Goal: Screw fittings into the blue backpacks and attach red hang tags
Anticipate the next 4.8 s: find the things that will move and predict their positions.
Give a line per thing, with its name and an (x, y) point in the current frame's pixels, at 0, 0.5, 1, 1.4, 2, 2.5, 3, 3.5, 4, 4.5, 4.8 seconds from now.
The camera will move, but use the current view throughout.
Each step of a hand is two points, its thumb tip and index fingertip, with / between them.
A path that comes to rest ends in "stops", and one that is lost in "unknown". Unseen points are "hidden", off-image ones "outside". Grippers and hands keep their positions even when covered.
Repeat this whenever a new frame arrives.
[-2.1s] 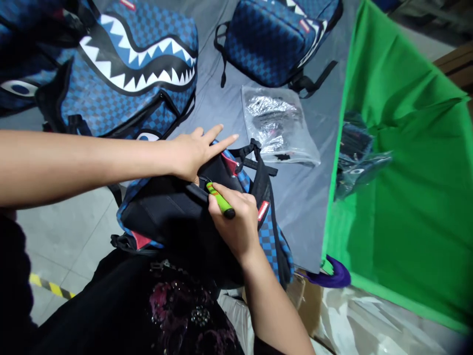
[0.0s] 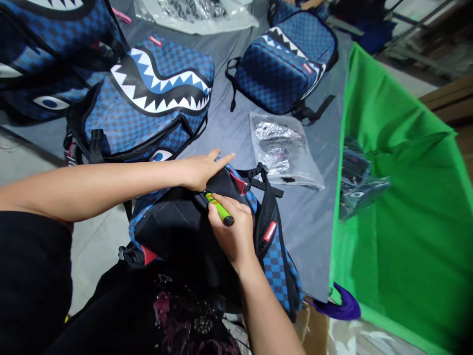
blue checkered shark backpack: (211, 240) (211, 242) (211, 234) (211, 231) (209, 238) (205, 248) (199, 243) (203, 243) (201, 242) (210, 231) (214, 239)
green and black screwdriver: (220, 208) (221, 207) (304, 191) (294, 181) (320, 209) (233, 204) (216, 206) (217, 205) (215, 198) (244, 202) (265, 204)
small black and pink tag: hidden hidden hidden hidden (284, 195) (215, 199) hidden hidden hidden hidden hidden
left hand: (201, 185)/(235, 155) (202, 185)/(233, 155) (202, 183)/(232, 154) (202, 183)/(232, 155) (208, 190)/(234, 153) (194, 197)/(194, 160) (192, 192)/(193, 164) (213, 159)/(211, 163) (208, 150)/(205, 155) (208, 154)/(207, 158) (216, 146)/(213, 148)
right hand: (214, 205)/(209, 197) (210, 203)/(206, 195) (307, 190)/(304, 187) (288, 177)/(286, 177) (291, 199)/(285, 196) (235, 209)/(224, 202) (221, 206)/(214, 206) (222, 206)/(216, 207) (212, 198)/(201, 187) (245, 213)/(238, 215) (258, 208)/(247, 197)

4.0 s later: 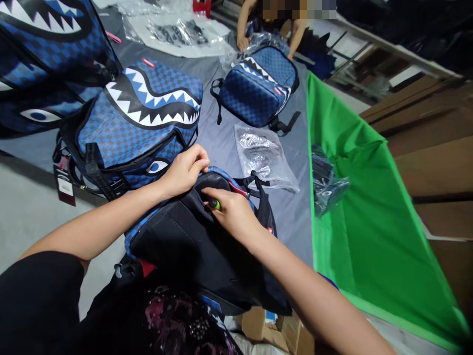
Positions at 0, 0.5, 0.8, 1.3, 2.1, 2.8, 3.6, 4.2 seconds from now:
blue checkered shark backpack: (205, 247) (208, 235) (213, 241) (217, 250) (208, 245) (210, 244) (212, 237) (210, 240)
green and black screwdriver: (214, 204) (240, 205) (257, 206) (246, 187) (226, 168) (233, 162) (256, 160) (265, 159)
left hand: (207, 160)/(205, 165) (207, 164)/(206, 167) (215, 157)/(212, 158) (213, 151)/(213, 150) (209, 189)/(208, 178) (209, 190)/(208, 177) (202, 194)/(204, 174) (223, 173)/(225, 171)
right hand: (212, 204)/(201, 194) (241, 216)/(235, 219) (253, 211)/(243, 201) (235, 185)/(227, 177) (222, 168)/(212, 166) (202, 172)/(212, 176) (227, 168)/(225, 163) (238, 160)/(244, 164)

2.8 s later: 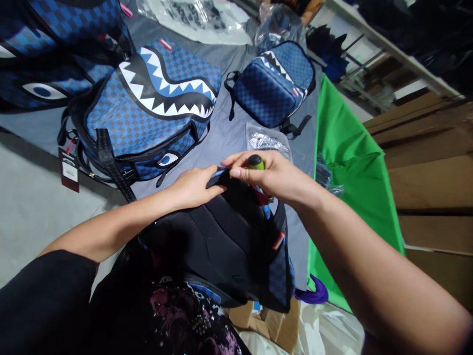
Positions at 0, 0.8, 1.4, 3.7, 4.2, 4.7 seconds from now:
blue checkered shark backpack: (218, 242) (217, 233) (217, 237) (250, 174) stops
green and black screwdriver: (255, 163) (274, 162) (285, 162) (297, 197) (297, 197) hidden
left hand: (224, 188)/(221, 175) (216, 192)/(218, 171) (240, 173)/(242, 171) unknown
right hand: (227, 172)/(233, 176) (245, 168)/(242, 162) (260, 161)/(264, 165) (173, 265)/(176, 253) (174, 267)/(172, 266) (176, 232)/(172, 227)

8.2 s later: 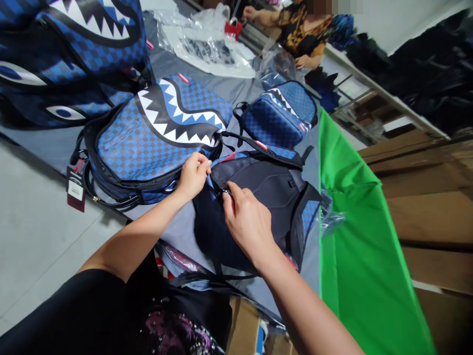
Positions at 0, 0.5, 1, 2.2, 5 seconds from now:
blue checkered shark backpack: (255, 205) (255, 208) (255, 205) (255, 205) (128, 233)
red lighter: (227, 193) (217, 184) (218, 189) hidden hidden
left hand: (209, 161)/(208, 165) (212, 163)/(212, 155) (214, 156)/(212, 154) (186, 284)/(188, 272) unknown
right hand: (227, 193)/(228, 183) (215, 190)/(217, 179) (215, 191)/(216, 179) (216, 278)/(216, 270) (225, 249)/(222, 248)

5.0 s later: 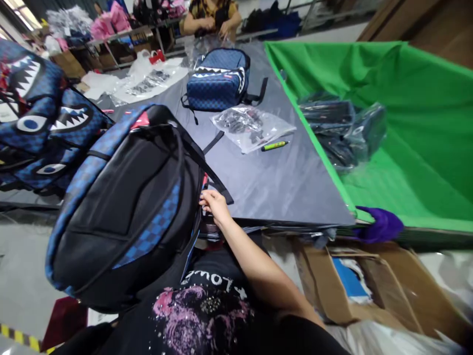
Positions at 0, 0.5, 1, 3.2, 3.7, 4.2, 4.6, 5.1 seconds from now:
blue checkered shark backpack: (129, 207) (129, 205) (199, 191) (202, 52) stops
blue checkered shark backpack: (131, 156) (131, 156) (131, 156) (139, 157) (166, 169) (203, 185) stops
green and black screwdriver: (275, 146) (275, 146) (275, 146) (275, 146) (290, 144) (307, 142) (236, 180) (232, 214)
right hand: (200, 191)/(201, 193) (192, 186)/(197, 185) (260, 177)/(232, 186) (249, 187)/(243, 187) (276, 146)/(271, 141) (299, 147)/(311, 146) (226, 175)/(227, 164) (228, 207)/(225, 197)

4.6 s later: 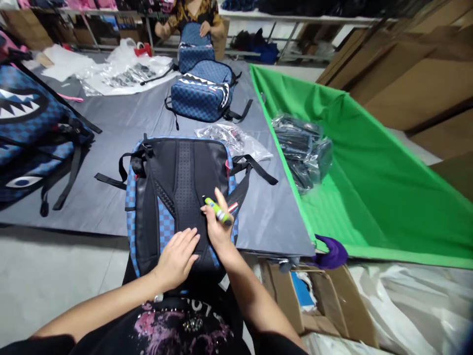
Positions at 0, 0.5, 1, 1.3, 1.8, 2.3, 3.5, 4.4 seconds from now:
blue checkered shark backpack: (181, 209) (182, 211) (155, 209) (150, 206) (143, 195) (145, 194) (145, 190) (166, 276)
green and black screwdriver: (217, 210) (210, 245) (213, 236) (221, 199) (216, 199) (214, 201) (210, 205) (196, 252)
left hand: (197, 258)/(203, 237) (226, 202)/(217, 191) (190, 200)/(188, 185) (187, 197)/(186, 196) (185, 199)/(185, 202) (184, 198)/(185, 202) (185, 197)/(186, 201) (167, 227)/(170, 218)
right hand: (207, 205)/(209, 190) (206, 236)/(204, 227) (205, 223)/(211, 213) (211, 190)/(210, 189) (201, 196)/(198, 203) (201, 196)/(198, 202) (198, 202)/(198, 199) (186, 232)/(173, 224)

